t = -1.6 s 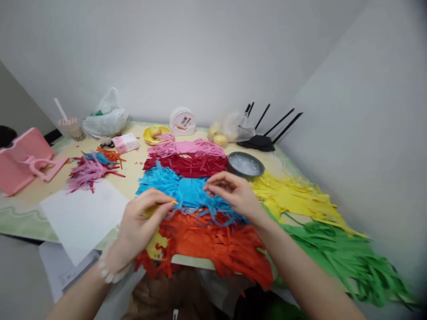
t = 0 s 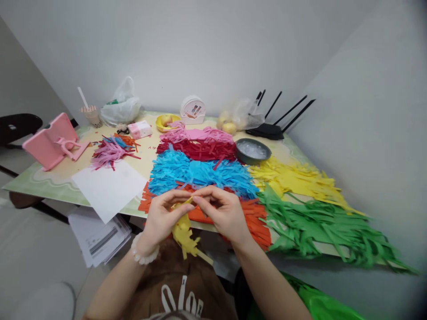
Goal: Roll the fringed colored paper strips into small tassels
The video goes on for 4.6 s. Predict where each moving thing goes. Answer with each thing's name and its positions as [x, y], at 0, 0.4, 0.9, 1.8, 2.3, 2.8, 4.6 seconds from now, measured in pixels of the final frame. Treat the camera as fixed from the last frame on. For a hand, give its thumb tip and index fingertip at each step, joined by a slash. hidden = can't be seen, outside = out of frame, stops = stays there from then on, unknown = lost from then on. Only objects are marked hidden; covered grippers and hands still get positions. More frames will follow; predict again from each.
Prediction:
yellow fringed paper tassel: [184, 229] [181, 224] hidden hidden hidden hidden [112, 159]
green fringed paper strip: hidden [306, 219] [306, 219] [306, 219] [320, 212] [324, 215] [246, 121]
left hand: [194, 203]/[191, 199] [175, 200]/[171, 206] unknown
right hand: [193, 198]/[191, 200] [185, 187]/[184, 190] [209, 210]/[204, 208] [351, 236]/[334, 220] [397, 240]/[376, 229] [376, 238]/[355, 229] [332, 199]/[334, 195]

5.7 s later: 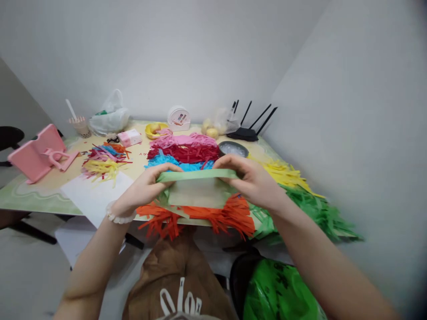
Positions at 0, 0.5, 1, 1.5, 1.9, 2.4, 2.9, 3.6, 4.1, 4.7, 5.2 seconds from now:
green fringed paper strip: [197, 185] [197, 193] [197, 195] [195, 196] [198, 190] [198, 188] [201, 190] [200, 192] [199, 189] stops
left hand: [170, 182]/[181, 177] [172, 205]/[179, 206] [183, 196]/[177, 203] [185, 199]/[177, 204] [177, 191]/[182, 197] [182, 188]/[182, 181] [183, 189]/[188, 188] [187, 192]/[185, 195] [184, 193]/[187, 189] [190, 193]/[193, 195] [189, 191]/[189, 193]
right hand: [221, 178]/[212, 173] [237, 191]/[216, 200] [229, 218]/[205, 191] [206, 198]/[212, 203] [219, 194]/[215, 195] [219, 193]/[215, 195] [221, 190]/[216, 190] [219, 193]/[214, 190] [213, 193]/[209, 191] [211, 201]/[199, 200] [210, 196]/[198, 196]

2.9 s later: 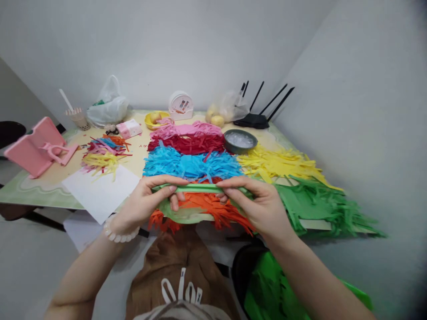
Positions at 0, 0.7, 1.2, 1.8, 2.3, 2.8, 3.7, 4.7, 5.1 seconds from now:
green fringed paper strip: [199, 188] [199, 190] [198, 186] [193, 187] [194, 182] [201, 181] [163, 166] [172, 175] [167, 199]
left hand: [179, 187]/[184, 186] [184, 191]/[182, 193] [181, 191]/[184, 187] [188, 190]/[192, 192] [187, 187]/[188, 190] [180, 177]/[188, 176] [154, 151]/[150, 156] [183, 173]/[186, 175] [179, 179]/[179, 181]
right hand: [222, 187]/[217, 187] [221, 191]/[214, 188] [213, 191]/[209, 189] [211, 200]/[198, 199] [211, 193]/[197, 194] [189, 180]/[186, 184] [230, 132]/[233, 129] [186, 170]/[189, 170] [182, 177]/[184, 178]

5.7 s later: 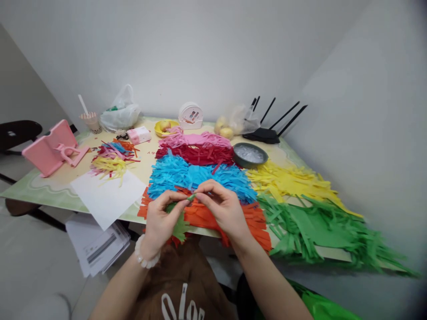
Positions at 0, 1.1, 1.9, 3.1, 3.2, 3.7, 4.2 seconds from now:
green fringed paper strip: [180, 222] [106, 165] [110, 170] stops
orange fringed paper strip: hidden [200, 215] [200, 215] [155, 193] [149, 190] [195, 204] [201, 203]
left hand: [187, 201]/[189, 200] [126, 160]/[121, 165] [202, 223]/[200, 218] unknown
right hand: [194, 195]/[193, 198] [222, 192]/[218, 193] [216, 218]/[215, 221] [196, 231]/[190, 221] [192, 229]/[191, 206] [218, 205]/[203, 200] [224, 197]/[214, 199]

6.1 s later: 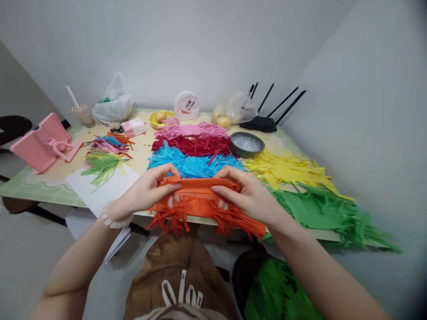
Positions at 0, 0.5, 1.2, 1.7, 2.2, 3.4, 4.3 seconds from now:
orange fringed paper strip: [197, 190] [198, 193] [199, 192] [200, 192] [200, 192] [199, 203] [172, 170]
left hand: [186, 185]/[178, 187] [182, 192]/[180, 199] [184, 190]/[190, 190] [187, 194]/[191, 188] [186, 193]/[194, 191] [187, 194]/[200, 193] [157, 148]/[160, 151]
right hand: [212, 188]/[215, 189] [219, 195]/[217, 199] [217, 195]/[212, 192] [217, 195]/[211, 190] [215, 196]/[210, 193] [200, 203]/[196, 202] [241, 128]/[240, 130]

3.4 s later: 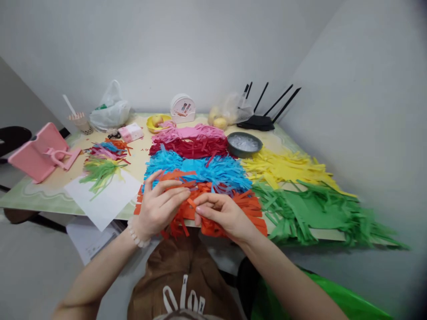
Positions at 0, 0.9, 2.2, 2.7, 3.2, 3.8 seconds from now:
orange fringed paper strip: [195, 209] [164, 179] [181, 225] [174, 236] [175, 233] [111, 215]
left hand: [183, 200]/[195, 199] [151, 154]/[154, 157] [193, 191]/[195, 195] [185, 201]/[184, 203] [184, 205]/[182, 200] [100, 192]/[101, 196]
right hand: [195, 209]/[192, 208] [237, 129]/[236, 131] [197, 189]/[198, 189] [187, 197]/[187, 199] [184, 198]/[183, 203] [184, 194]/[179, 194]

